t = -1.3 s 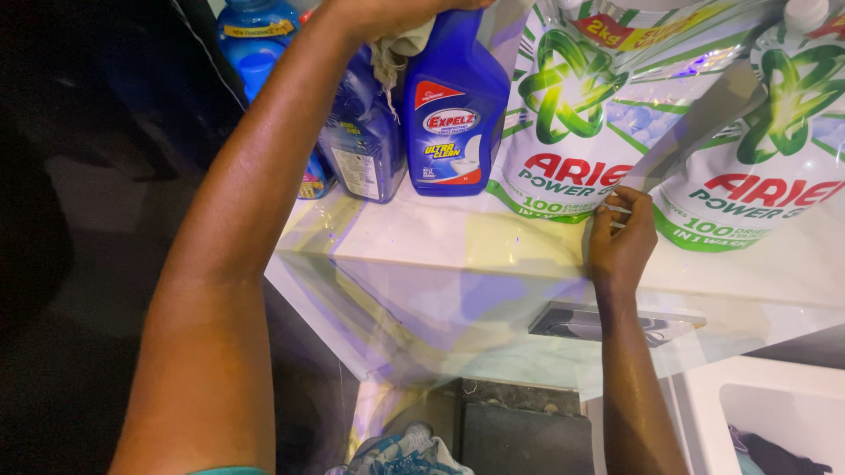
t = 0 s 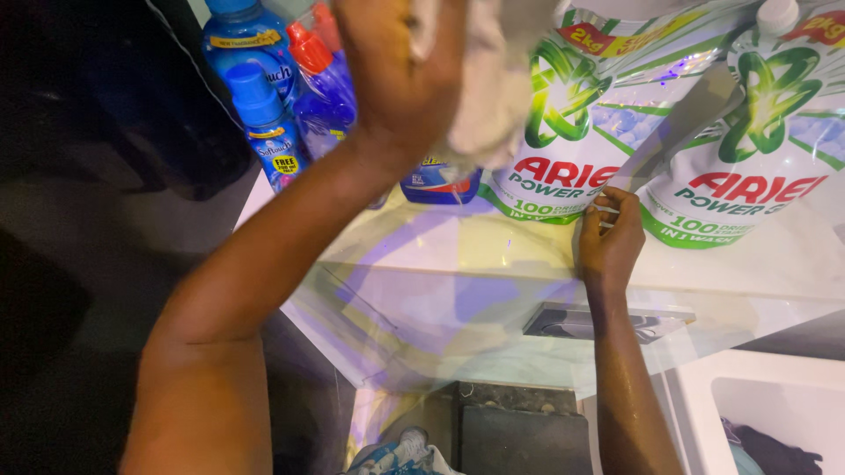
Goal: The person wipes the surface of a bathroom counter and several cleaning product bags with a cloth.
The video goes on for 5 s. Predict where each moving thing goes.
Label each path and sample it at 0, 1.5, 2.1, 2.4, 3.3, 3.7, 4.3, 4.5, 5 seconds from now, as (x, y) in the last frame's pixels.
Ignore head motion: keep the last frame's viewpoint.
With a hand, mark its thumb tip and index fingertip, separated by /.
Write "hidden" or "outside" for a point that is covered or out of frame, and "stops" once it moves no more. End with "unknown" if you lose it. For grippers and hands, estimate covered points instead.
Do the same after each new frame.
beige cleaning cloth: (486, 82) (597, 97) (622, 98) (641, 88) (672, 101) (635, 168) (654, 157) (628, 184) (644, 137)
left hand: outside (550, 91)/(515, 25) (571, 118)/(564, 60) (596, 159)/(604, 103) (601, 170)/(608, 132) (592, 167)/(604, 131) (595, 167)/(608, 124) (593, 167)/(607, 124) (589, 159)/(606, 125)
right hand: (592, 207)/(605, 190) (555, 143)/(617, 90) (605, 134)/(649, 75) (597, 142)/(646, 80) (645, 116)/(652, 110) (596, 184)/(595, 191) (610, 171)/(606, 176) (594, 197)/(588, 193) (609, 180)/(639, 129)

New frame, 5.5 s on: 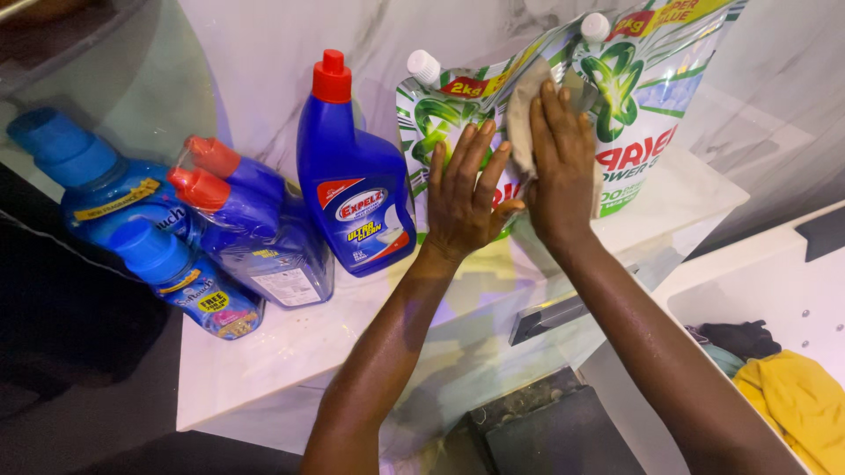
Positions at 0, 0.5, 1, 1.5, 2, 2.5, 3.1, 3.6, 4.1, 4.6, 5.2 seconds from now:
beige cleaning cloth: (528, 116) (523, 124) (508, 161) (498, 166) (526, 184) (503, 155) (508, 145) (508, 234) (535, 258) (607, 243) (659, 232)
left hand: (523, 203)/(505, 145) (525, 204)/(497, 140) (520, 201)/(488, 135) (519, 202)/(489, 137) (517, 203)/(487, 135) (519, 202)/(487, 136) (519, 201)/(485, 138) (529, 216)/(494, 142) (530, 210)/(501, 144) (566, 247)/(577, 216) (566, 280)/(553, 262)
right hand: (530, 159)/(530, 104) (533, 157)/(524, 104) (519, 165)/(510, 118) (500, 179)/(493, 137) (492, 204)/(479, 161) (510, 182)/(503, 137) (515, 165)/(510, 119) (517, 238)/(496, 199) (505, 290)/(493, 259) (574, 269)/(563, 247) (639, 244)/(626, 223)

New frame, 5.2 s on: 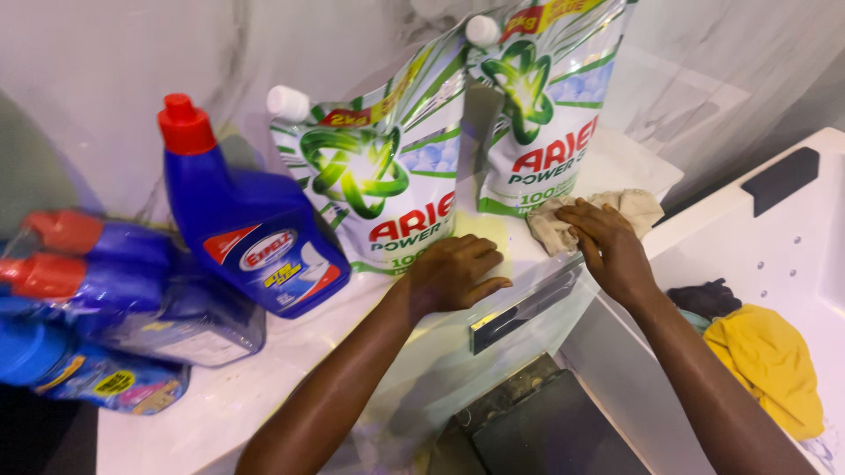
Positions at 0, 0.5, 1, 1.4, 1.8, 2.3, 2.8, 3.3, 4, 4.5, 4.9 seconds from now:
beige cleaning cloth: (594, 219) (621, 197) (637, 157) (636, 142) (637, 155) (636, 201) (570, 245) (472, 285) (360, 346) (252, 401) (183, 449)
left hand: (506, 286)/(492, 268) (504, 283)/(491, 262) (504, 281)/(492, 263) (504, 280)/(492, 265) (504, 279)/(492, 267) (506, 276)/(492, 266) (519, 306)/(523, 269) (451, 323)/(440, 285) (338, 402)/(314, 366) (235, 455)/(209, 425) outside/(148, 464)
right hand: (577, 234)/(562, 213) (592, 204)/(583, 186) (591, 162)/(584, 138) (577, 135)/(580, 123) (590, 152)/(585, 138) (591, 195)/(594, 175) (540, 252)/(536, 226) (452, 323)/(431, 294) (374, 382)/(345, 350) (276, 427)/(244, 401) (221, 462)/(184, 436)

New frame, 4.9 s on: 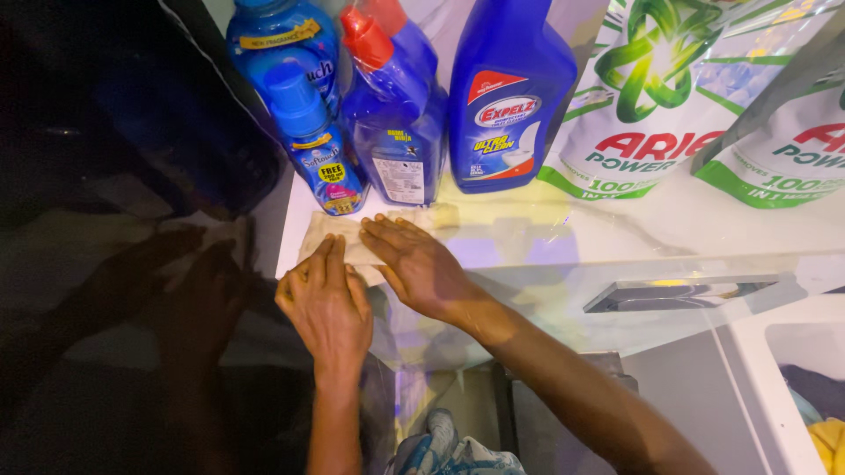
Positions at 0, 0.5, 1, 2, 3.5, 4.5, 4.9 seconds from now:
beige cleaning cloth: (363, 240) (383, 242) (454, 238) (597, 218) (737, 227) (734, 261) (720, 247)
left hand: (353, 268)/(340, 235) (384, 277)/(366, 243) (451, 277)/(434, 240) (578, 246)/(568, 210) (718, 255)/(720, 209) (703, 287)/(704, 248) (686, 259)/(692, 226)
right hand: (380, 268)/(365, 232) (394, 281)/(381, 240) (460, 281)/(448, 239) (587, 244)/(583, 214) (748, 238)/(742, 211) (730, 281)/(733, 254) (715, 252)/(712, 229)

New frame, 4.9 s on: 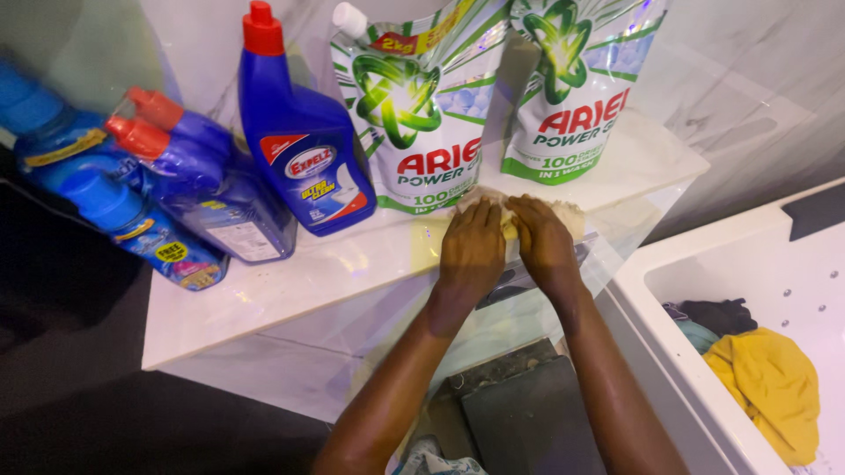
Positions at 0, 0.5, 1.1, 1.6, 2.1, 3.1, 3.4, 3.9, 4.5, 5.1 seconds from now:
beige cleaning cloth: (518, 214) (520, 209) (494, 227) (464, 239) (417, 254) (303, 286) (262, 297) (216, 310) (230, 305) (290, 290)
left hand: (499, 231)/(494, 204) (503, 231)/(496, 198) (476, 254)/(469, 220) (446, 267)/(438, 235) (398, 285)/(393, 254) (287, 321)/(280, 293) (246, 330)/(238, 304) (198, 339)/(191, 314) (213, 330)/(207, 310) (274, 317)/(268, 300)
right hand: (517, 219)/(509, 202) (518, 214)/(511, 197) (492, 235)/(483, 218) (465, 249)/(453, 230) (421, 266)/(406, 245) (315, 300)/(299, 283) (278, 312)/(259, 295) (245, 324)/(219, 307) (254, 327)/(229, 305) (307, 316)/(287, 297)

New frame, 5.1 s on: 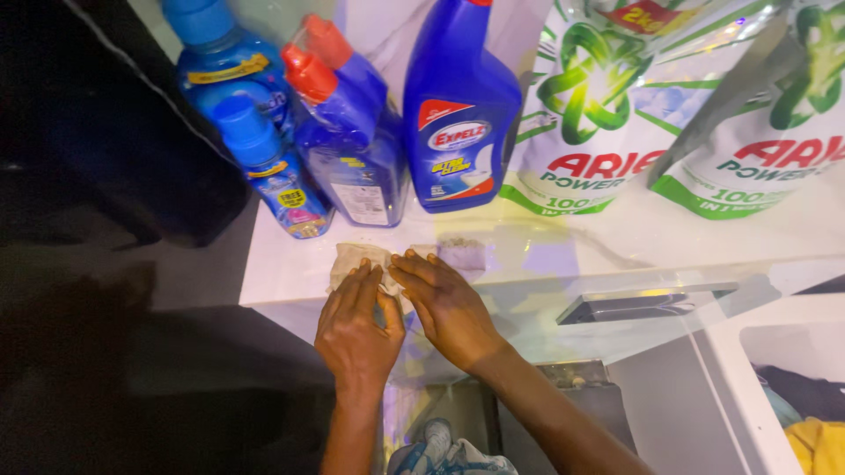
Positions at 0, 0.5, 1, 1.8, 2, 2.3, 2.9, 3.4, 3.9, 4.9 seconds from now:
beige cleaning cloth: (399, 264) (473, 257) (542, 253) (629, 252) (646, 248) (682, 242) (732, 243) (776, 245) (820, 225) (828, 153)
left hand: (379, 289)/(375, 268) (450, 280)/(448, 257) (517, 275)/(516, 250) (607, 274)/(605, 244) (625, 271)/(622, 240) (660, 264)/(649, 232) (699, 262)/(689, 232) (743, 265)/(736, 238) (799, 255)/(795, 222) (823, 179)/(813, 164)
right hand: (409, 296)/(394, 270) (477, 290)/(463, 261) (546, 283)/(533, 255) (637, 276)/(627, 246) (652, 272)/(641, 242) (689, 263)/(678, 234) (742, 261)/(730, 234) (792, 258)/(779, 234) (842, 232)/(826, 208) outside

